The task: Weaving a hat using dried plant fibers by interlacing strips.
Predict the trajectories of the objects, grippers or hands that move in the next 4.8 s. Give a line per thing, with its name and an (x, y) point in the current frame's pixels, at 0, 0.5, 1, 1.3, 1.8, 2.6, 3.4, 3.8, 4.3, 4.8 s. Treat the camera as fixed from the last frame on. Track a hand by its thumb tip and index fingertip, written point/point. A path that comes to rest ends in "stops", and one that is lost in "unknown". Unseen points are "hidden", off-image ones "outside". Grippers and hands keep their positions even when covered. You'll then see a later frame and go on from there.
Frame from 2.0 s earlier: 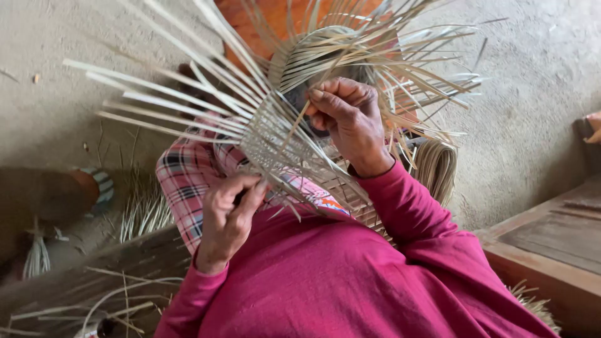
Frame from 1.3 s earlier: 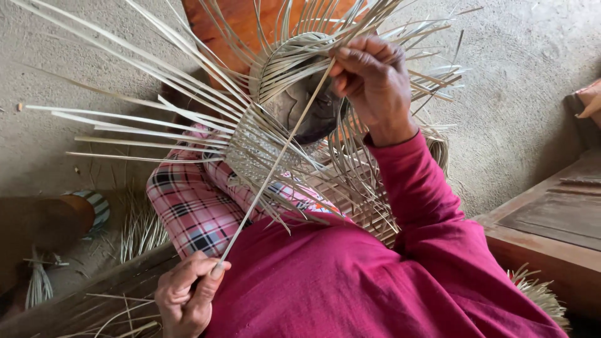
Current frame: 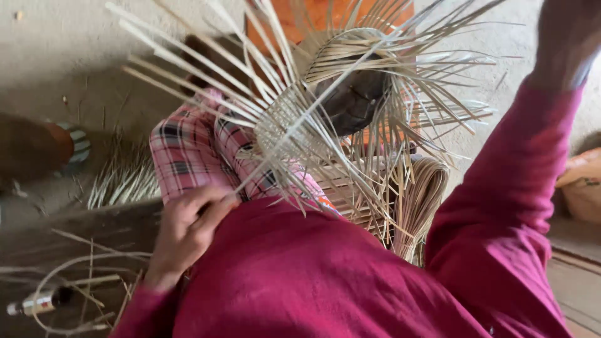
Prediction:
partly woven straw hat: (324, 103) (316, 110) (316, 108) (319, 95) (315, 90) (318, 102) (322, 92) (330, 86) (330, 84) (327, 80)
thin dried fiber strip: (319, 100) (278, 99) (275, 97) (288, 83) (287, 87) hidden hidden hidden hidden hidden
left hand: (232, 199)/(237, 203) (257, 127)/(256, 136) (262, 121)/(256, 135) (252, 127)/(246, 147) (258, 125)/(256, 138) (260, 118)/(248, 133) (253, 116)/(259, 116) (261, 117)/(260, 122) (258, 112)/(263, 109) (255, 108)/(257, 125)

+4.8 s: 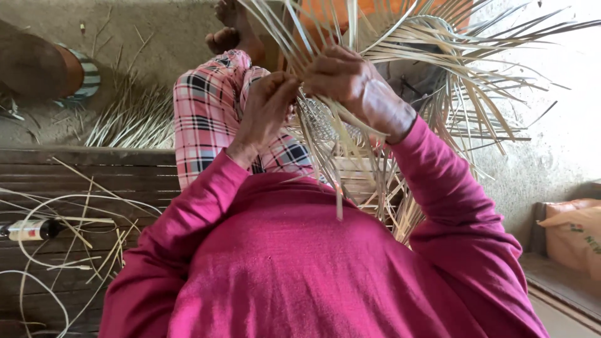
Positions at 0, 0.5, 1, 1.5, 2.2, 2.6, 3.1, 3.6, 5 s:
partly woven straw hat: (371, 70) (367, 79) (362, 87) (361, 85) (363, 84) (362, 84) (362, 84) (357, 89) (335, 110)
left hand: (299, 81)/(297, 99) (299, 86)/(300, 91) (310, 86)/(305, 92) (311, 83)/(316, 90) (318, 74)/(317, 81) (324, 75)/(334, 57) (320, 73)/(320, 75) (329, 61)/(328, 66) (326, 66)/(299, 67)
right hand: (300, 89)/(305, 88) (294, 77)/(299, 57) (302, 64)/(304, 57) (308, 57)/(315, 64) (316, 63)/(334, 63) (337, 48)/(328, 58) (339, 51)/(338, 53) (355, 56)/(352, 60) (392, 198)/(387, 200)

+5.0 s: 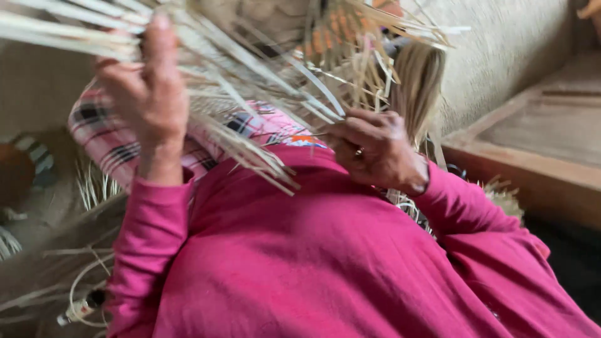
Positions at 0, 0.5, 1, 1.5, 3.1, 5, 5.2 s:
partly woven straw hat: (230, 61) (213, 70) (198, 72) (201, 74) (227, 63) (213, 29) (212, 29)
thin dried fiber strip: hidden hidden hidden hidden (392, 144) outside (154, 28)
left hand: (158, 26)/(139, 45) (152, 22)/(153, 36) (137, 54)/(120, 68) (112, 84)/(97, 107) (98, 230)/(186, 189) (138, 86)/(148, 106) (141, 86)/(155, 99)
right hand: (336, 135)/(333, 140) (382, 123)/(379, 127) (381, 134)/(380, 110) (390, 119)/(393, 124) (551, 120)/(543, 72) unknown

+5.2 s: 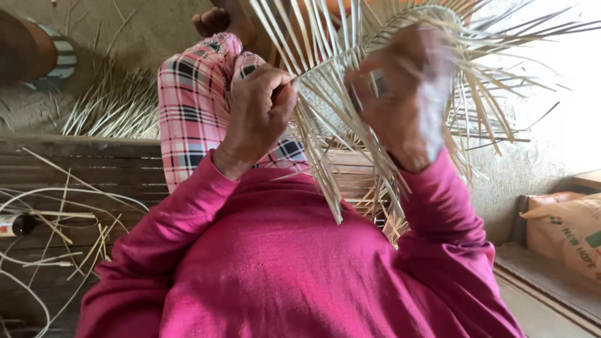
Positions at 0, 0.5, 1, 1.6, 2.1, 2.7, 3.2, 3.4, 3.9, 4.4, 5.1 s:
partly woven straw hat: (352, 80) (365, 74) (372, 77) (368, 80) (358, 97) (364, 83) (351, 79) (354, 82) (352, 80) (366, 75) (371, 56)
left hand: (293, 83)/(290, 95) (298, 80)/(297, 88) (299, 80)/(298, 99) (304, 79)/(305, 90) (289, 59)/(300, 54) (303, 62)/(304, 49) (311, 63)/(293, 79) (307, 68)/(295, 80) (300, 63)/(297, 63) (316, 80)/(303, 95) (352, 43)/(332, 43)
right hand: (357, 68)/(379, 53) (307, 74)/(299, 72) (299, 87)/(302, 83) (311, 66)/(314, 79) (311, 72)/(297, 76) (342, 80)/(313, 63) (322, 143)/(320, 117) (345, 181)/(340, 180) (381, 132)/(405, 104) (375, 98)/(376, 100) (391, 57)/(403, 48)

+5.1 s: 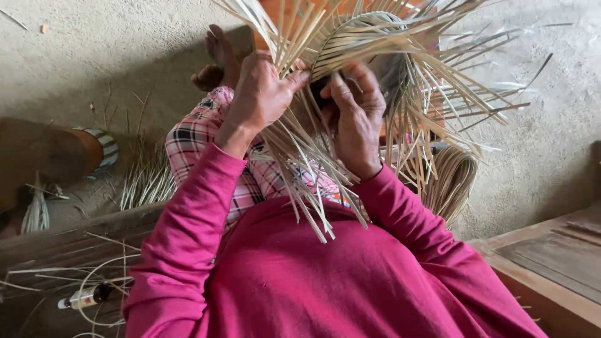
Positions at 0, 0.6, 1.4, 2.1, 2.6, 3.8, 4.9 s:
partly woven straw hat: (329, 75) (321, 76) (320, 76) (307, 94) (303, 95) (313, 102) (316, 98)
left hand: (305, 72)/(286, 79) (317, 76)/(281, 86) (297, 70)/(284, 15) (238, 112)/(213, 66) (256, 123)/(257, 126) (252, 116)/(253, 117) (263, 133)/(260, 111)
right hand: (336, 78)/(348, 63) (338, 52)/(333, 54) (315, 77)/(315, 80) (254, 164)/(232, 158) (315, 80)/(309, 56) (246, 95)/(243, 107) (236, 81)/(243, 96)

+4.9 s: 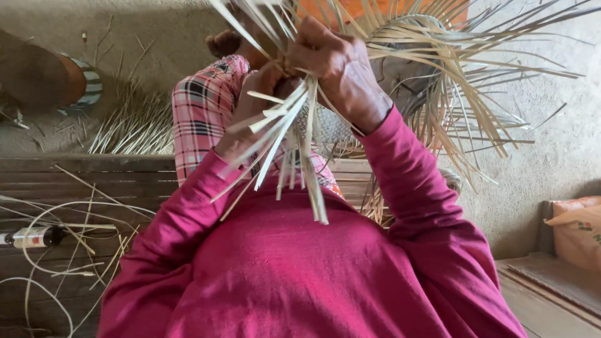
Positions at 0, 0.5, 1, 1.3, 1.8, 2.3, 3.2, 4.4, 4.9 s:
partly woven straw hat: (362, 84) (364, 83) (362, 90) (362, 89) (375, 88) (374, 86) (370, 86) (372, 81) (365, 82)
left hand: (294, 107)/(296, 85) (293, 77)/(287, 95) (299, 92)/(304, 75) (305, 77)/(307, 70) (305, 83)/(313, 71) (307, 73)/(309, 75) (296, 71)/(311, 70) (318, 64)/(307, 77) (331, 61)/(325, 74)
right hand: (295, 45)/(299, 60) (300, 73)/(308, 89) (296, 52)/(305, 67) (304, 51)/(306, 55) (311, 56)/(314, 66) (323, 69)/(316, 69) (335, 60)/(328, 58) (324, 54)/(341, 66) (328, 53)/(353, 51)

